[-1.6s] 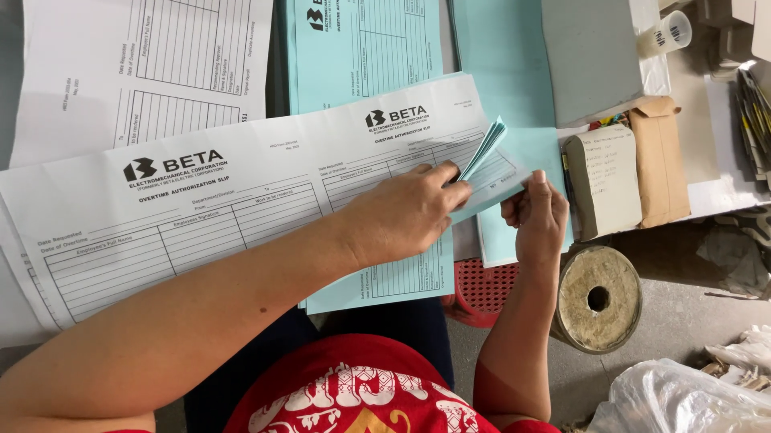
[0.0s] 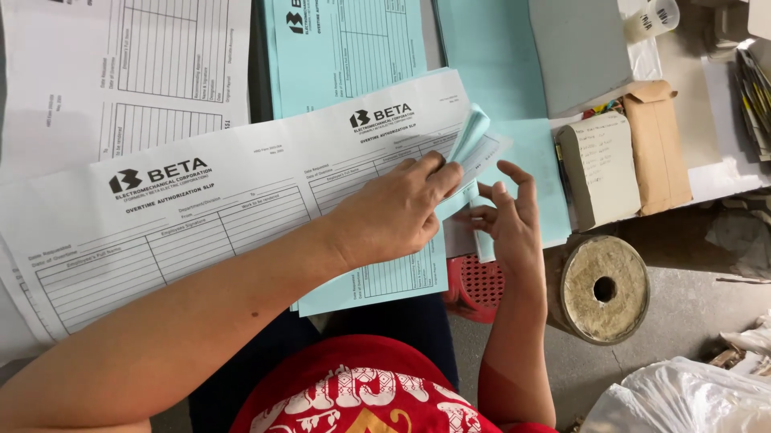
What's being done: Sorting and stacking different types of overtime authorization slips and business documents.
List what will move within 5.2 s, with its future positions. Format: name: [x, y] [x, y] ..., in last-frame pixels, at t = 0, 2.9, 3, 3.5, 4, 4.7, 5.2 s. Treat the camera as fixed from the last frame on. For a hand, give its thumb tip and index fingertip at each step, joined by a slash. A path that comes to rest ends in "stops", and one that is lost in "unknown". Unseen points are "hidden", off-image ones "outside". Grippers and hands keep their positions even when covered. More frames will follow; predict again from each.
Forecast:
thin set of white and blue overtime slips: [247, 198] [383, 67] [414, 77] outside [418, 131] [260, 139] [309, 122]
left hand: [432, 215]/[448, 181] [129, 154]/[109, 140] [336, 249]/[310, 200] [272, 91]/[260, 28] [122, 264]/[131, 159] outside [9, 177]/outside
right hand: [502, 184]/[498, 170] [520, 102]/[625, 61] [442, 317]/[436, 129] outside unknown

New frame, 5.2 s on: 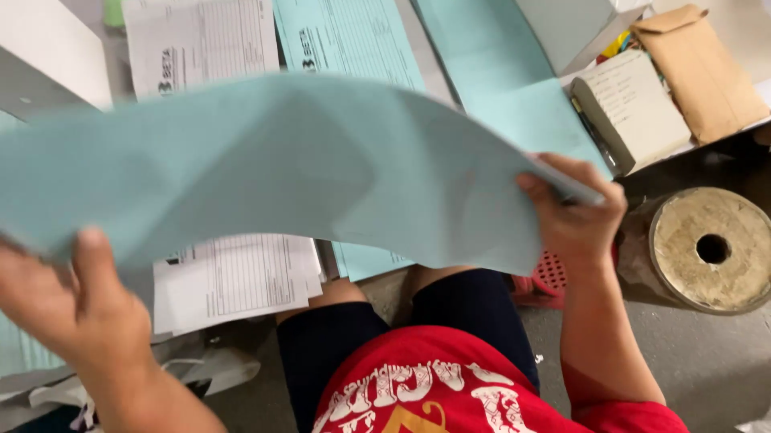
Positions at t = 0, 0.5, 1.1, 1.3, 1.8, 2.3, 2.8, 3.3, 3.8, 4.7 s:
thin set of white and blue overtime slips: [301, 162] [530, 123] [500, 128] hidden hidden hidden hidden hidden hidden hidden
thick stack of collated blue slips: [506, 78] [506, 78] [506, 78] [506, 78] [506, 78] [501, 95] [516, 87] [343, 112] [59, 153] [274, 242]
right hand: [515, 185]/[531, 172] [563, 181]/[583, 173] [592, 181]/[624, 172] [552, 187]/[580, 163] [455, 179]/[481, 137] [544, 173]/[598, 169] [555, 165]/[587, 150] unknown

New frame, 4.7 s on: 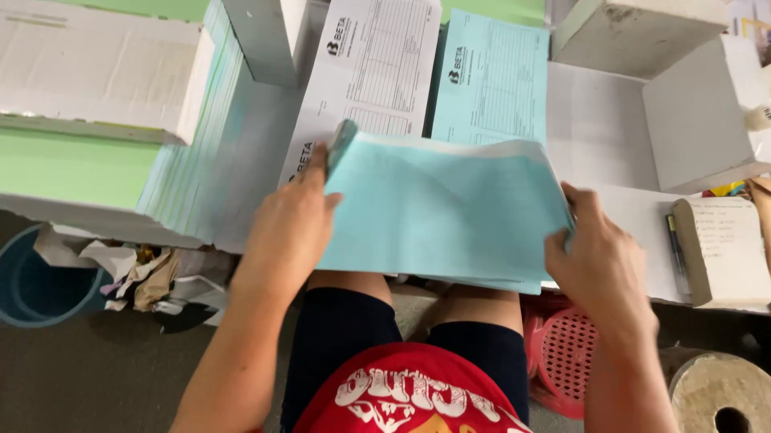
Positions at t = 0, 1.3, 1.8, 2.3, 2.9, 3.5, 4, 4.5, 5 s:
thick stack of collated blue slips: [440, 210] [468, 206] [473, 226] [476, 220] [450, 173] [491, 210] [516, 193] [513, 172] [477, 165]
left hand: [334, 196]/[315, 148] [270, 207]/[245, 174] [295, 201]/[282, 160] [290, 209]/[198, 130] [346, 159]/[320, 114] [253, 232]/[258, 188] [299, 208]/[250, 126] [300, 155]/[286, 121] [280, 166]/[276, 153]
right hand: [563, 228]/[570, 188] [630, 236]/[636, 227] [650, 234]/[720, 208] [609, 236]/[763, 200] [531, 200]/[570, 162] [636, 292]/[662, 235] [636, 277]/[726, 199] [629, 235]/[734, 197] [633, 199]/[756, 128]

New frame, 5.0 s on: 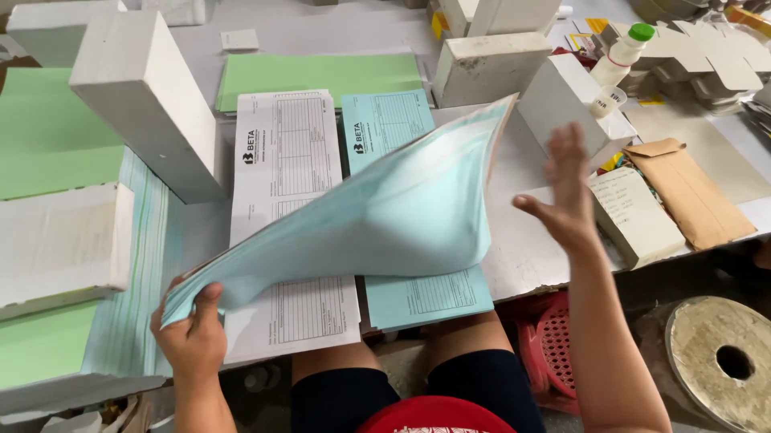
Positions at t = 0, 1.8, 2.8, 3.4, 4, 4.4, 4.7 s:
thick stack of collated blue slips: [379, 223] [368, 148] [385, 276] [371, 259] [381, 252] [363, 258] [367, 253]
left hand: [218, 280]/[213, 270] [134, 145]/[109, 130] [227, 327]/[209, 294] [212, 292]/[189, 275] [225, 275]/[195, 250] [224, 266]/[196, 244] [215, 262]/[201, 255]
right hand: [514, 205]/[575, 124] [543, 208]/[552, 179] [534, 284]/[543, 239] [537, 268]/[565, 202] [537, 244]/[599, 198] [515, 259]/[537, 213] [551, 235]/[557, 218]

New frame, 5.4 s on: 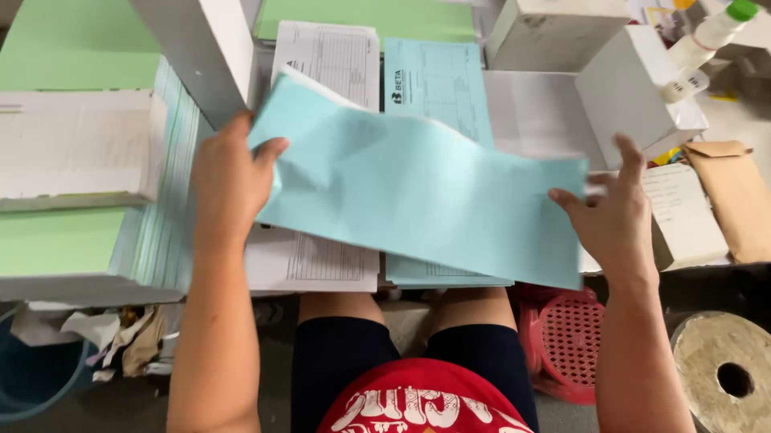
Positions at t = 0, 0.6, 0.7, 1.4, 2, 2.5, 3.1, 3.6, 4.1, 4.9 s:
thick stack of collated blue slips: [416, 192] [380, 186] [395, 195] [603, 131] [440, 175] [437, 179] [432, 183] [548, 65] outside outside
left hand: [283, 141]/[252, 127] [277, 142]/[253, 137] [287, 141]/[268, 136] [468, 37]/[441, 10] [397, 67]/[397, 49] [419, 57]/[406, 31] [413, 57]/[401, 39] outside [685, 65]/[655, 27] [717, 50]/[716, 10]
right hand: [553, 197]/[611, 148] [474, 242]/[497, 184] [464, 230]/[487, 165] unknown

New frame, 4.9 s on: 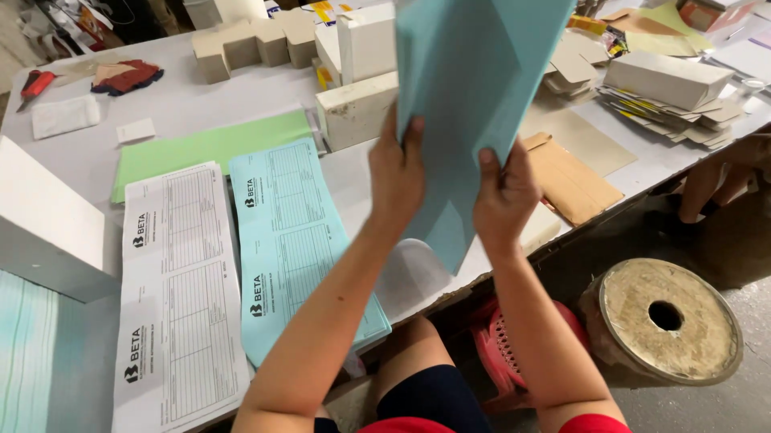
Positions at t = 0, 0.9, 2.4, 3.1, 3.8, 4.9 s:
thick stack of collated blue slips: [464, 114] [488, 113] [468, 102] [467, 131] [447, 124] [445, 127]
left hand: [415, 121]/[404, 95] [435, 175]/[404, 131] [402, 164]/[383, 129] [426, 198]/[384, 153] [406, 192]/[370, 153] [395, 202]/[363, 169]
right hand: [485, 152]/[507, 126] [460, 181]/[492, 151] [491, 164]/[484, 154] [468, 183]/[510, 146] [467, 183]/[499, 141] [462, 188]/[469, 173]

